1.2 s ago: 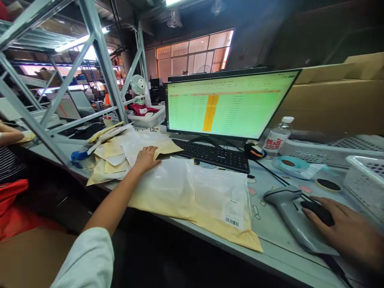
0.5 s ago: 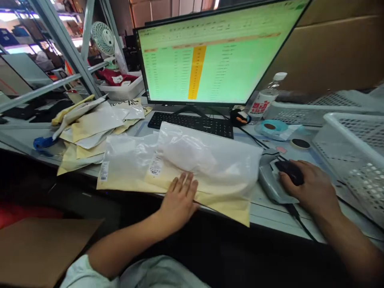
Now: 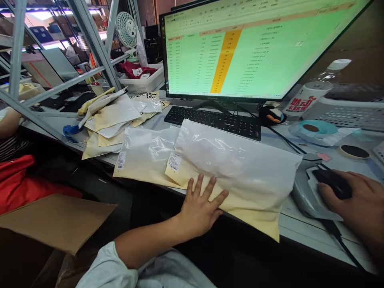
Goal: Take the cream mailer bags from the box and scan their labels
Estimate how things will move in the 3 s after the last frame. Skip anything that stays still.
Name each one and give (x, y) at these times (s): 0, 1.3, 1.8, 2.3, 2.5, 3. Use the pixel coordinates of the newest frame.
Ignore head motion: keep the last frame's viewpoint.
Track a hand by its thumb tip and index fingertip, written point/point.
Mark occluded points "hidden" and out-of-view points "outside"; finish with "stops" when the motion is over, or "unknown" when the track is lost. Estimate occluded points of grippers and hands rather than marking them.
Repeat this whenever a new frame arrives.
cream and white mailer bag: (231, 174) (149, 148) (150, 153) (111, 91) (85, 77) (125, 135)
cream and white mailer bag: (147, 156) (147, 156) (147, 156) (119, 156) (107, 156) (88, 155)
left hand: (220, 210)/(226, 190) (153, 180)/(148, 163) (138, 167)/(148, 155) (79, 75)/(78, 81) (70, 69)/(69, 68) (123, 154)/(129, 147)
right hand: (318, 181)/(327, 167) (320, 182)/(330, 171) (330, 183)/(333, 173) (327, 181)/(328, 170) (326, 181)/(328, 170) (320, 182)/(324, 168)

